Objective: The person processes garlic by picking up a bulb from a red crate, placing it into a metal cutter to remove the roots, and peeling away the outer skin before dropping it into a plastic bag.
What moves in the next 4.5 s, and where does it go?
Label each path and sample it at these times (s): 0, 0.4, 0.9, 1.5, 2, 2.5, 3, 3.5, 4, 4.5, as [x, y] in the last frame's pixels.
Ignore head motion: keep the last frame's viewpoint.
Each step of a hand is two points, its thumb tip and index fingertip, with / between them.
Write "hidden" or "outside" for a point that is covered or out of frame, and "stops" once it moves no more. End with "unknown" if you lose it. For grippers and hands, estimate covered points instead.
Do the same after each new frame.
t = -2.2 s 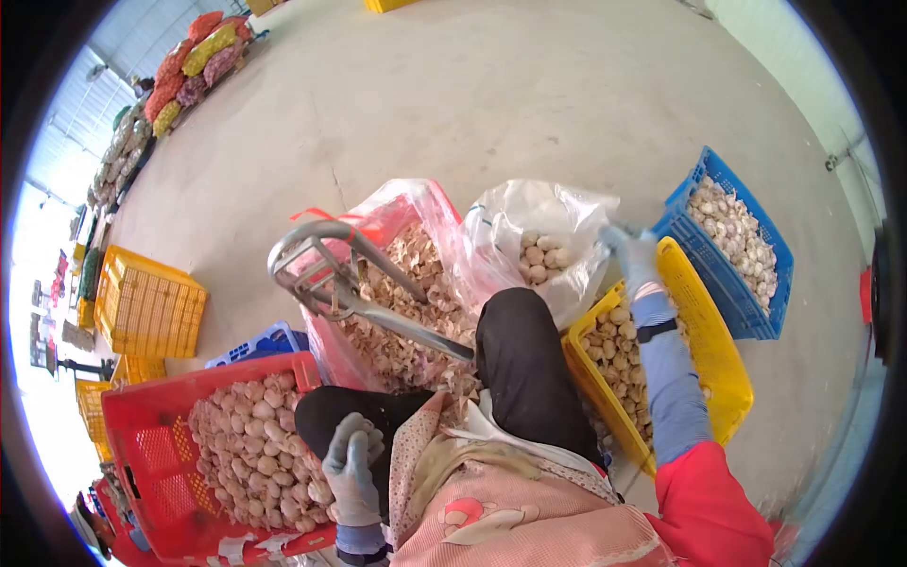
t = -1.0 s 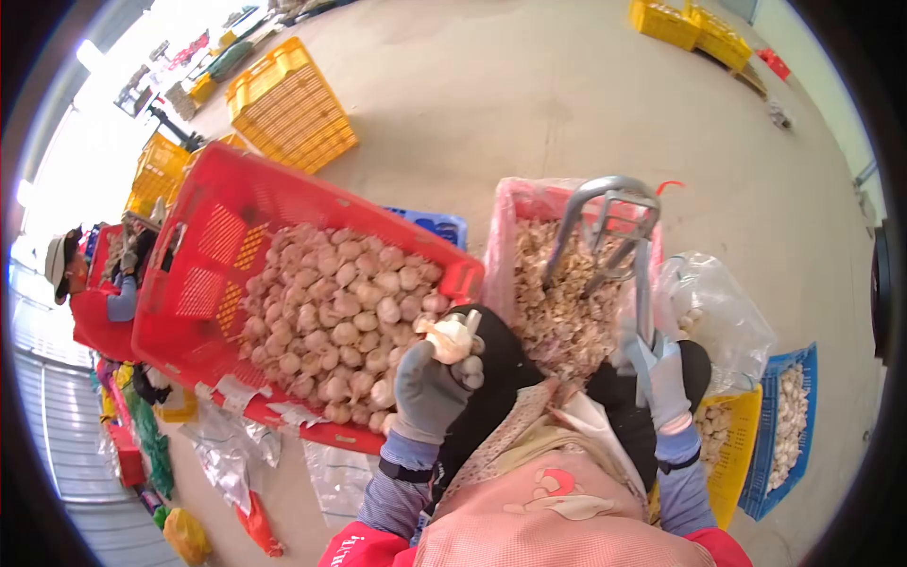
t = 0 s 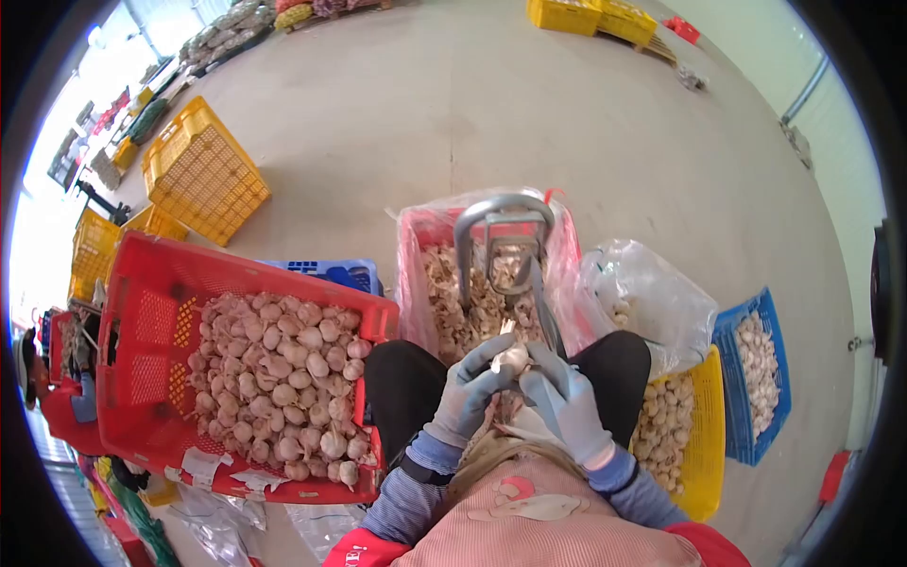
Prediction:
garlic bulb: [512, 360] [507, 371] [496, 340] [508, 315] [568, 371] hidden hidden hidden hidden hidden
garlic bulb: hidden hidden hidden hidden hidden hidden [306, 347] [496, 319] [504, 311] [525, 358]
left hand: [505, 368]/[507, 340] [510, 385]/[497, 345] [507, 355]/[469, 304] [506, 319]/[489, 288] [578, 391]/[574, 345] [383, 361]/[379, 344] [313, 349]/[299, 332] [506, 335]/[491, 305] [507, 316]/[506, 310] [518, 380]/[517, 337]
right hand: [529, 380]/[531, 350] [515, 386]/[519, 356] [536, 348]/[549, 333] [552, 365]/[551, 361] [530, 338]/[540, 330] [532, 336]/[540, 330] [531, 337]/[533, 325] [553, 372]/[547, 358] [549, 365]/[548, 353] [544, 378]/[549, 340]

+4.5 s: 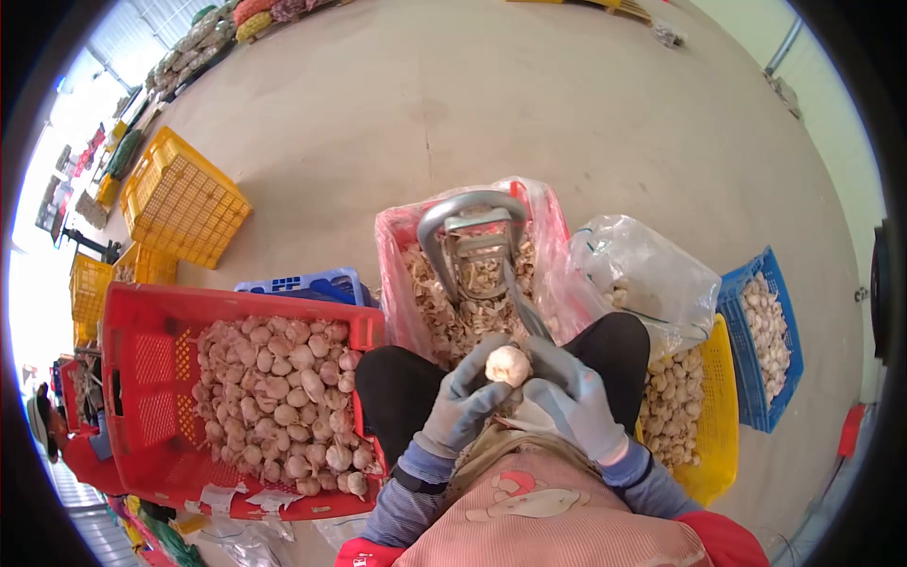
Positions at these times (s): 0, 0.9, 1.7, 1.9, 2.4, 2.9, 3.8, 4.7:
metal cutter lever: [527, 312] [533, 329] [533, 323] stops
garlic bulb: [507, 366] [475, 353] [514, 382] [510, 397] [533, 399] [678, 388] hidden hidden
garlic bulb: hidden hidden hidden hidden hidden [340, 360] [427, 372] [487, 314]
left hand: [502, 391]/[499, 342] [469, 357]/[477, 337] [506, 411]/[503, 359] [516, 421]/[505, 375] [515, 407]/[505, 373] [336, 386]/[335, 371] [440, 394]/[412, 340] [489, 321]/[480, 295]
right hand: [529, 388]/[532, 345] [530, 352]/[536, 334] [535, 384]/[523, 374] [532, 398]/[515, 387] [559, 387]/[530, 401] [690, 384]/[671, 378] [538, 364]/[531, 351] [528, 348]/[538, 322]

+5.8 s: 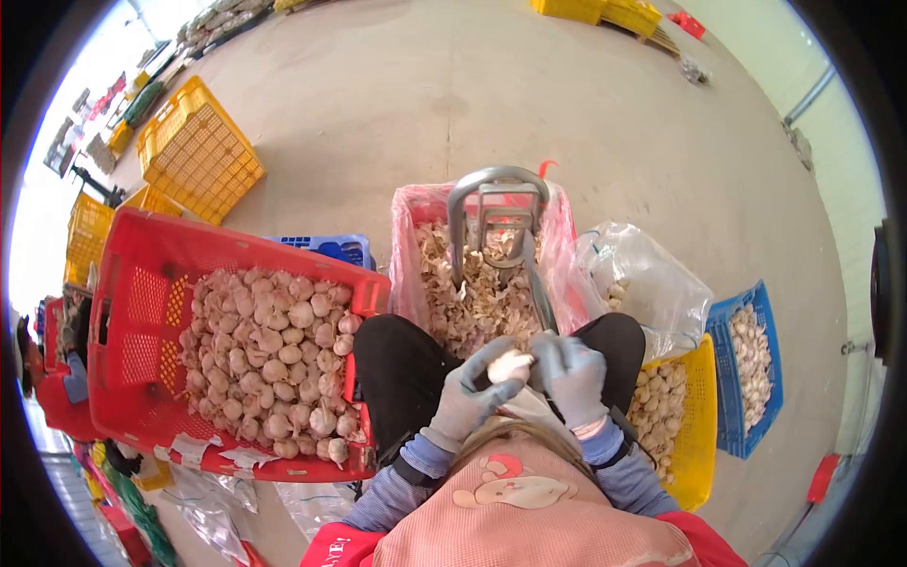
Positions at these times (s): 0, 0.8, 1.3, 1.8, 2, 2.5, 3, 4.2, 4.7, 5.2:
metal cutter lever: [540, 296] [542, 283] [541, 300] [541, 300] [541, 300] [541, 300] [538, 288] [555, 300] [542, 292] [559, 307]
garlic bulb: [509, 369] [497, 291] [535, 364] [560, 372] [550, 370] hidden hidden hidden hidden hidden
garlic bulb: hidden hidden hidden hidden hidden hidden hidden [490, 300] [487, 278] [473, 282]
left hand: [518, 383]/[508, 341] [504, 301]/[501, 279] [518, 384]/[520, 341] [517, 403]/[527, 383] [546, 400]/[536, 351] [256, 359]/[247, 348] [328, 335]/[314, 319] [491, 316]/[472, 273] [487, 282]/[484, 265] [469, 287]/[471, 269]
right hand: [545, 344]/[547, 346] [530, 309]/[538, 289] [557, 348]/[526, 366] [575, 351]/[548, 356] [560, 363]/[544, 349] [665, 284]/[663, 271] [550, 301]/[556, 282] [569, 328]/[546, 329] [537, 326]/[537, 319] [563, 333]/[542, 346]

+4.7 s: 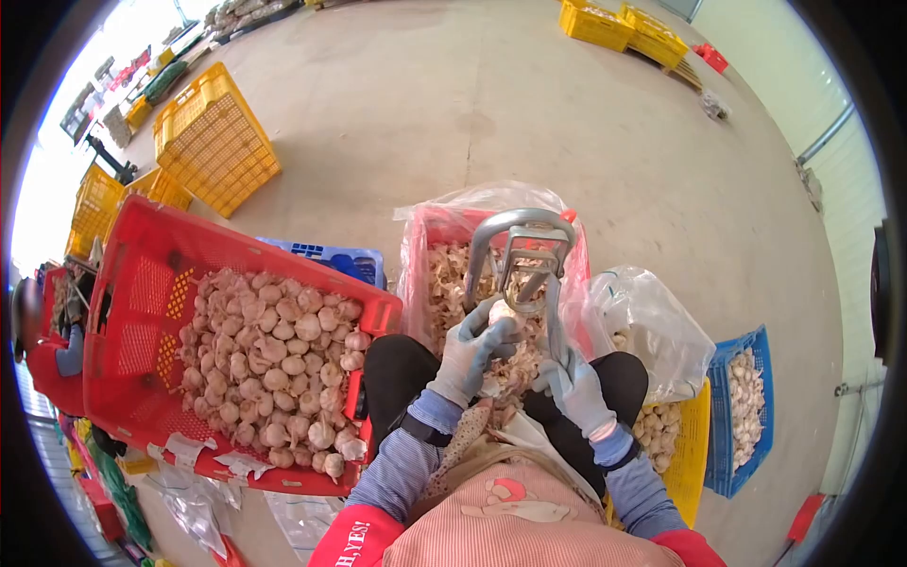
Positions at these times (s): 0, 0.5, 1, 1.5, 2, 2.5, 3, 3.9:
metal cutter lever: [556, 333] [577, 357] [561, 344] [561, 344] [562, 344] [567, 340] [548, 337] [554, 341]
garlic bulb: [505, 316] [489, 316] [516, 362] [519, 391] [512, 341] [517, 329] [519, 327] [537, 408]
left hand: [506, 321]/[502, 301] [485, 322]/[488, 303] [502, 382]/[514, 338] [516, 400]/[510, 363] [513, 352]/[507, 322] [512, 331]/[518, 324] [514, 326]/[524, 319] [545, 414]/[542, 382]
right hand: [548, 366]/[548, 358] [578, 383]/[554, 390] [570, 389]/[589, 358] [550, 390]/[542, 369] [557, 377]/[551, 378] [566, 384]/[558, 378] [542, 362]/[552, 351] [547, 405]/[552, 392]

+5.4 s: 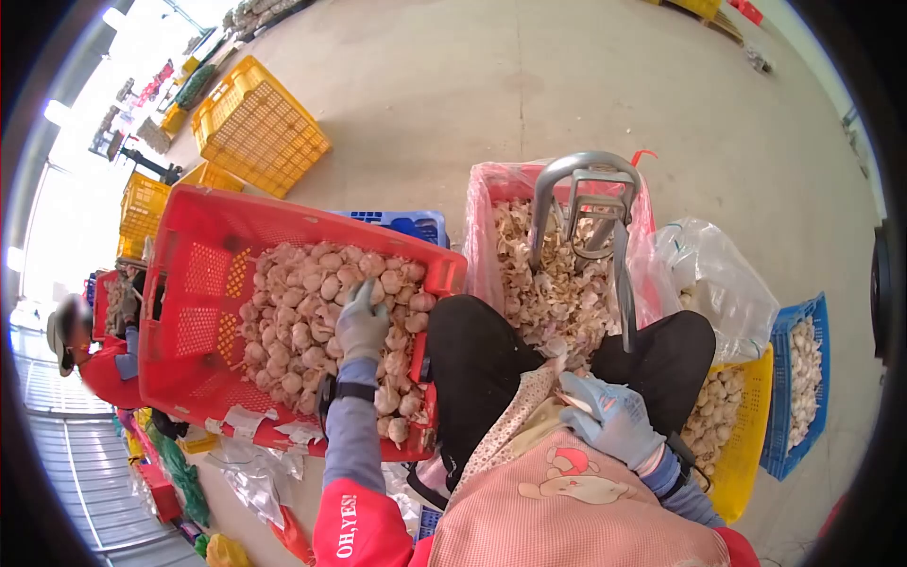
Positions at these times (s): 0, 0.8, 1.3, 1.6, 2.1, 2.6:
metal cutter lever: [624, 291] [632, 298] [631, 298] [638, 302] [624, 287] [626, 293]
garlic bulb: hidden [417, 280] [581, 280] [588, 281] [584, 289] [619, 358]
left hand: [377, 306]/[368, 279] [405, 286]/[408, 255] [582, 298]/[575, 266] [583, 288]/[584, 278] [576, 292]/[586, 275] [601, 367]/[587, 319]
right hand: [565, 413]/[568, 376] [621, 344]/[617, 339] [625, 351]/[620, 344] [635, 353]/[629, 345] [625, 322]/[645, 290] [641, 341]/[613, 357]

